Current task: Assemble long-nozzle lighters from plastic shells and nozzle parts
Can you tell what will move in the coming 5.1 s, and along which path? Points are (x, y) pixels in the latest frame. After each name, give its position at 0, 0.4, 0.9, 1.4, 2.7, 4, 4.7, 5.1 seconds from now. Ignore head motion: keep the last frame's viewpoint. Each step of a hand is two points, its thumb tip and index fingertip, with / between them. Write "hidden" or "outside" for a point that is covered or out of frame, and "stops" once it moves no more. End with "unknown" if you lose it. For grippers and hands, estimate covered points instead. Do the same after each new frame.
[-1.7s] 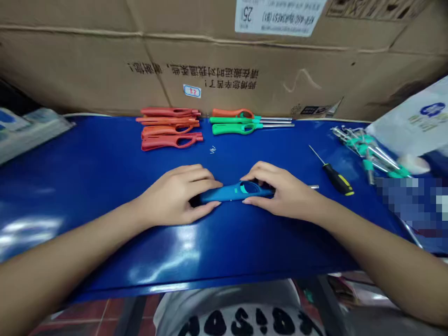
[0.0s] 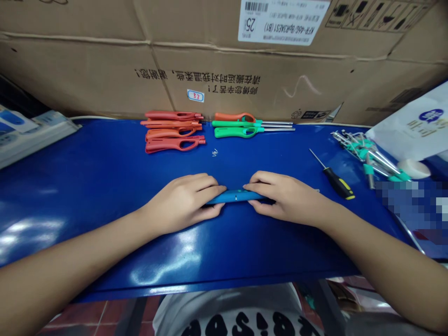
blue long-nozzle lighter: (245, 196) (243, 198) (246, 189) (246, 184) (242, 208) (240, 192) (230, 176) (236, 191)
left hand: (222, 204)/(228, 192) (224, 206)/(229, 199) (222, 198)/(226, 191) (221, 195)/(225, 186) (235, 222)/(237, 208) (217, 201)/(223, 194) (210, 184)/(208, 179) (220, 201)/(220, 197)
right hand: (251, 203)/(241, 193) (249, 205)/(241, 203) (257, 193)/(252, 191) (257, 190)/(252, 184) (246, 218)/(238, 207) (258, 196)/(265, 198) (273, 175)/(272, 174) (254, 194)/(249, 188)

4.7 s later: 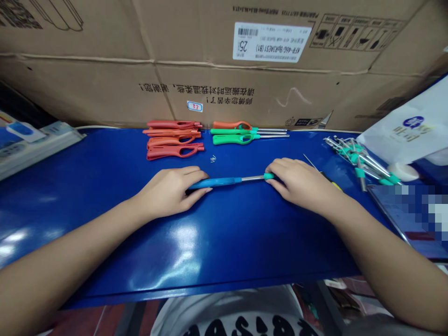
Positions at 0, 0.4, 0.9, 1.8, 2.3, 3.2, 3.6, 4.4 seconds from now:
blue long-nozzle lighter: (227, 181) (233, 194) (235, 199) (237, 200) (241, 186) (242, 188) (248, 196) (249, 196)
black and yellow screwdriver: (328, 179) (328, 179) (328, 179) (328, 179) (328, 179) (326, 180) (255, 161) (244, 152)
left hand: (209, 189)/(207, 184) (218, 204)/(218, 201) (221, 211)/(214, 213) (220, 210)/(218, 209) (217, 196)/(220, 181) (215, 197)/(217, 187) (218, 205)/(226, 190) (221, 207)/(229, 192)
right hand: (269, 179)/(268, 178) (250, 197)/(246, 192) (252, 200)/(248, 199) (252, 201)/(248, 197) (260, 184)/(262, 183) (315, 175)/(321, 176) (251, 164)/(246, 162) (245, 157)/(238, 152)

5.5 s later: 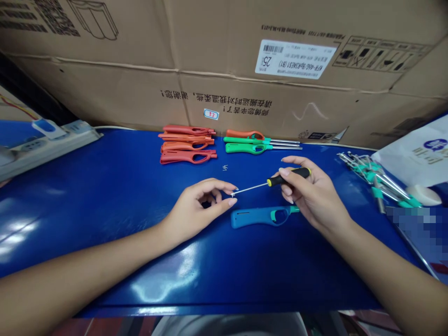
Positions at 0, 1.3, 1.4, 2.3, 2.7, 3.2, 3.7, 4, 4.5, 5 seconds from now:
black and yellow screwdriver: (280, 179) (287, 178) (286, 179) (286, 182) (287, 182) (291, 191) (297, 195) (288, 200) (285, 204) (286, 209)
small silver screw: (232, 193) (239, 209) (239, 208) (239, 209) (239, 209) (240, 214) (243, 221) (240, 225) (239, 229) (242, 232)
left hand: (236, 201)/(237, 192) (237, 212)/(241, 210) (237, 212)/(240, 211) (240, 214)/(241, 214) (241, 214)/(241, 213) (243, 218)/(244, 219) (245, 236)/(251, 208) (242, 234)/(255, 213) (246, 243)/(253, 216) (247, 246)/(253, 218)
right hand: (279, 169)/(284, 161) (289, 175)/(302, 148) (287, 177)/(301, 150) (286, 184)/(302, 155) (289, 183)/(303, 154) (288, 209)/(308, 149) (287, 211)/(321, 173) (278, 212)/(310, 179) (275, 223)/(311, 182) (273, 227)/(314, 193)

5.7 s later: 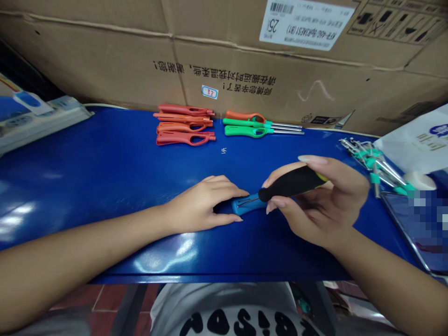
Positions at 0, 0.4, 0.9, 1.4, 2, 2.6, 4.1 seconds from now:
left hand: (244, 224)/(250, 199) (243, 224)/(249, 198) (243, 224)/(248, 202) (242, 224)/(242, 208) (242, 224)/(241, 209) (243, 226)/(245, 205) (244, 226)/(245, 205)
right hand: (271, 204)/(313, 160) (271, 204)/(311, 158) (268, 207)/(317, 160) (271, 204)/(303, 158) (270, 204)/(303, 154) (272, 202)/(308, 150) (280, 194)/(298, 153)

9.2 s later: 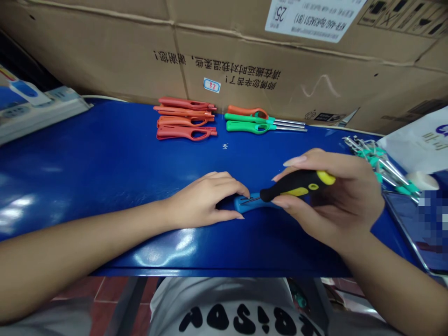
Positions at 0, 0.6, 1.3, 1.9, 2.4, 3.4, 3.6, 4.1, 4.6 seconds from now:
black and yellow screwdriver: (287, 186) (284, 181) (298, 194) (295, 178) (292, 191) (288, 194) (286, 190) (288, 184) (296, 190)
right hand: (275, 202)/(297, 158) (275, 201)/(299, 148) (283, 208)/(289, 169) (306, 188)/(297, 142) (279, 209)/(286, 168) (292, 205)/(290, 167) (283, 204)/(286, 156) (287, 195)/(284, 155) (278, 207)/(281, 178)

